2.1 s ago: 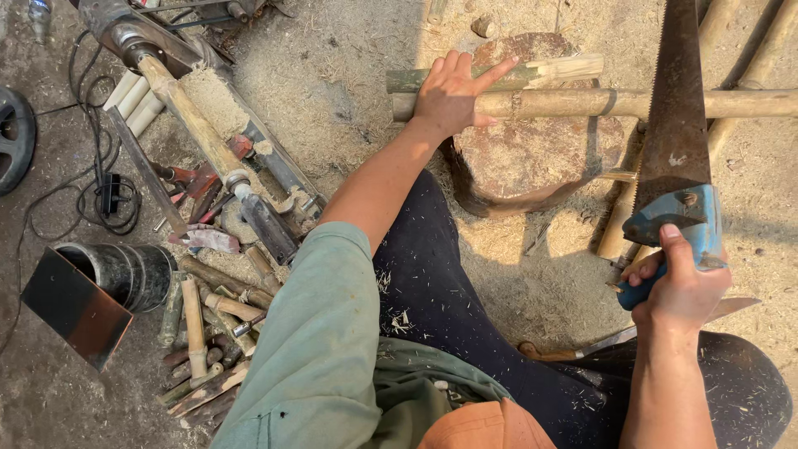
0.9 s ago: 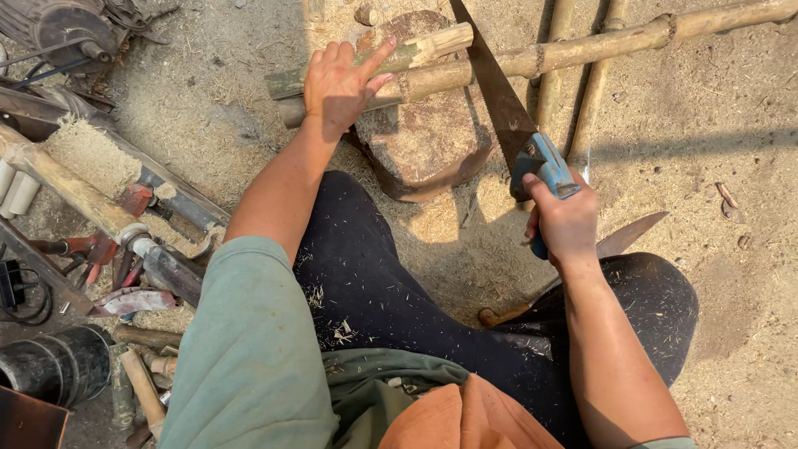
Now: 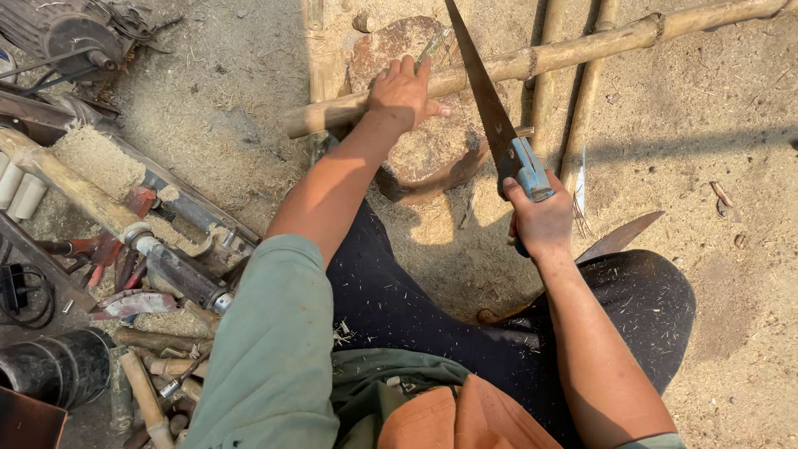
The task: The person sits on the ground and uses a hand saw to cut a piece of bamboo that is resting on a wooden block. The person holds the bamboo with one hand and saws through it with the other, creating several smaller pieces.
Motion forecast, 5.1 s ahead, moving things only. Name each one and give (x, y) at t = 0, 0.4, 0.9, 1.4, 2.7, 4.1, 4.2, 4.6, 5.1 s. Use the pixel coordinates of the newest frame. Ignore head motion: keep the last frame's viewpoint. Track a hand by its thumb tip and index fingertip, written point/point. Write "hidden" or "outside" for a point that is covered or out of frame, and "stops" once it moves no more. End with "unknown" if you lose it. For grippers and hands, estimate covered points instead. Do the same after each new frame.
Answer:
hand saw with blue handle: (500, 135) (453, 162) (437, 184) (440, 190) (433, 199) (422, 189) (430, 218) (422, 204) (429, 225)
long bamboo pole: (536, 60) (480, 96) (428, 105) (408, 100) (411, 98) (394, 98) (398, 105) (398, 101) (408, 106)
left hand: (436, 115)/(412, 63) (373, 135)/(371, 118) (385, 141)/(378, 124) (380, 142)/(376, 144) (383, 163)/(378, 123) (380, 169)/(380, 152) (379, 169)/(381, 153) (385, 169)/(382, 150) (388, 173)/(383, 154)
right hand: (508, 182)/(516, 186) (477, 226)/(492, 220) (453, 256)/(469, 257) (460, 267)/(474, 272) (440, 268)/(461, 265) (421, 255)/(444, 251) (429, 285)/(454, 275) (423, 271)/(446, 264) (430, 286)/(457, 275)

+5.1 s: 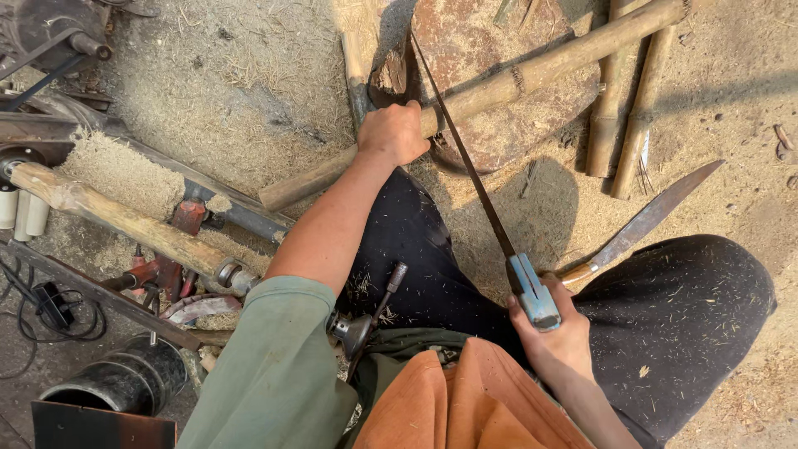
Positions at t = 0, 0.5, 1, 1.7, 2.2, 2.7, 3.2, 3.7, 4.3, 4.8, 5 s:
hand saw with blue handle: (490, 212) (500, 229) (507, 235) (470, 156) (463, 141) (471, 151) (466, 140) (470, 139) (474, 157) (472, 152) (521, 250)
right hand: (505, 286)/(527, 266) (515, 304)/(536, 284) (522, 320)/(543, 299) (492, 236)/(509, 231) (486, 229)/(503, 224) (490, 234)/(508, 223) (488, 219)/(507, 212) (493, 224)/(511, 214) (500, 244)/(520, 235) (498, 237)/(513, 229) (540, 339)/(559, 316)

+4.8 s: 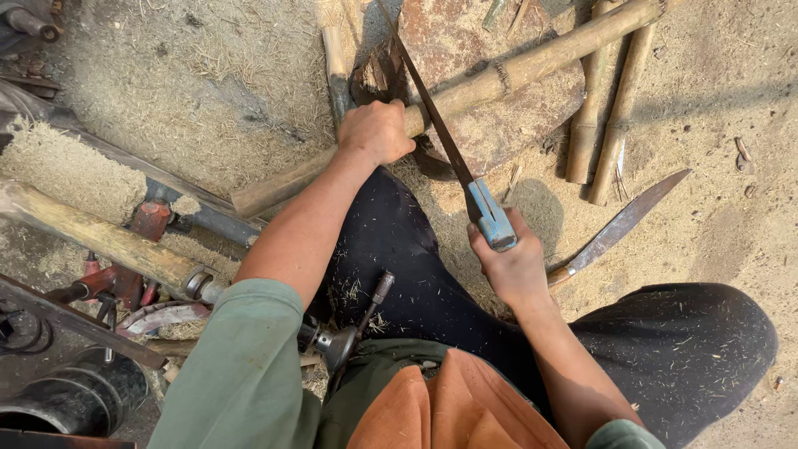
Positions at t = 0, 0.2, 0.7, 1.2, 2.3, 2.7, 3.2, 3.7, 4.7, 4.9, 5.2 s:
hand saw with blue handle: (454, 156) (496, 253) (498, 257) (500, 259) (463, 190) (448, 147) (441, 132) (440, 134) (445, 148) (484, 234) (440, 135)
long bamboo pole: (470, 94) (471, 92) (476, 91) (472, 93) (458, 75) (464, 86) (464, 80) (464, 82) (464, 85) (465, 89) (463, 72)
right hand: (476, 241)/(489, 233) (512, 340)/(529, 317) (514, 336)/(528, 314) (516, 334)/(531, 313) (487, 280)/(508, 258) (474, 232)/(492, 232) (469, 216)/(486, 213) (466, 220)/(485, 215) (479, 237)/(498, 230) (508, 314)/(525, 296) (473, 226)/(493, 215)

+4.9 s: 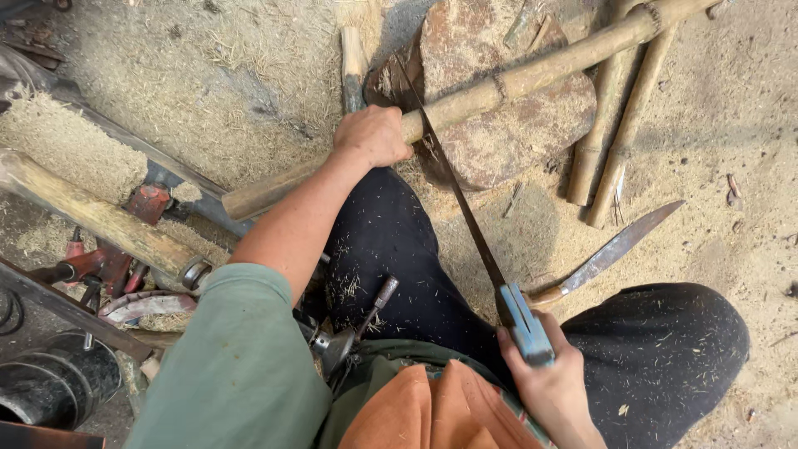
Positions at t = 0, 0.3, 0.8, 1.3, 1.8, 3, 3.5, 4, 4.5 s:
hand saw with blue handle: (481, 243) (446, 143) (447, 148) (474, 201) (489, 234) (443, 136) (462, 170) (484, 228) (501, 264)
long bamboo pole: (471, 101) (471, 85) (469, 87) (471, 94) (472, 100) (477, 94) (472, 85) (469, 96) (473, 95)
right hand: (501, 323)/(516, 307) (472, 235)/(490, 226) (472, 236)/(489, 231) (494, 282)/(506, 276) (509, 311)/(522, 300) (465, 220)/(484, 208) (480, 253)/(499, 242) (502, 303)/(519, 290) (514, 329)/(529, 312)

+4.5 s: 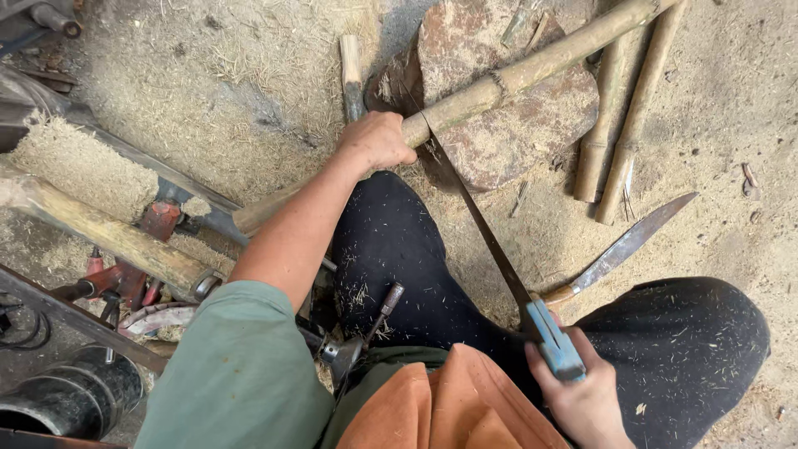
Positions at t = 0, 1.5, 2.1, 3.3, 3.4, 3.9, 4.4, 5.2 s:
hand saw with blue handle: (506, 268) (505, 269) (501, 265) (487, 204) (497, 241) (496, 230) (478, 205) (483, 156)
long bamboo pole: (470, 101) (466, 94) (469, 90) (479, 66) (491, 87) (478, 78) (478, 73) outside
left hand: (408, 161)/(398, 142) (405, 153)/(394, 141) (404, 152)/(390, 135) (406, 142)/(402, 127) (410, 145)/(401, 125) (407, 141)/(396, 119) (405, 135)/(389, 107) (386, 128)/(359, 88)
right hand: (522, 334)/(537, 316) (526, 347)/(541, 328) (518, 337)/(532, 319) (506, 294)/(521, 285) (521, 316)/(537, 301) (513, 292)/(526, 271) (503, 272)/(519, 257) (527, 244)/(534, 232)

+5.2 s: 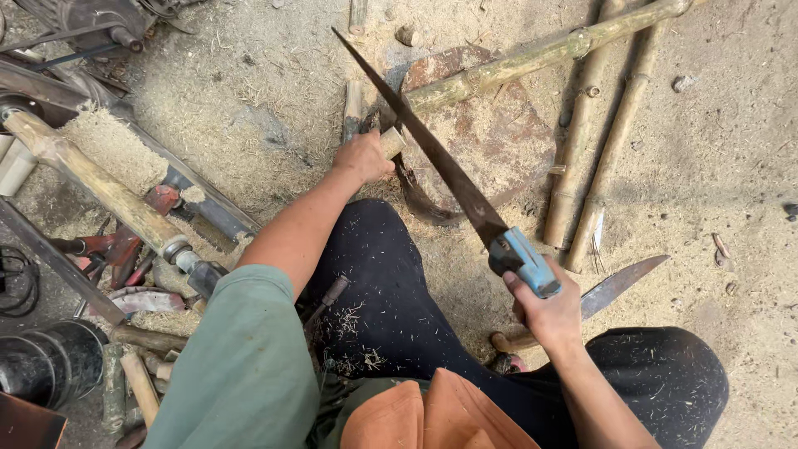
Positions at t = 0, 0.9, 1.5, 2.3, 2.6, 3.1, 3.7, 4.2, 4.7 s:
hand saw with blue handle: (468, 193) (576, 119) (600, 129) (526, 137) (539, 147) (620, 162) (610, 175) stops
long bamboo pole: (549, 52) (549, 52) (602, 25) (543, 33) (502, 66) (637, 175) (628, 179) (587, 175) (588, 175)
short tan bamboo section: (368, 156) (396, 89) (421, 30) (382, 68) (361, 80) (457, 110) (471, 120) stops
right hand: (505, 278)/(515, 269) (584, 176)/(581, 189) (606, 186)/(605, 188) (531, 208)/(542, 209) (546, 214)/(558, 214) (599, 217)/(609, 222) (603, 222)/(610, 229) stops

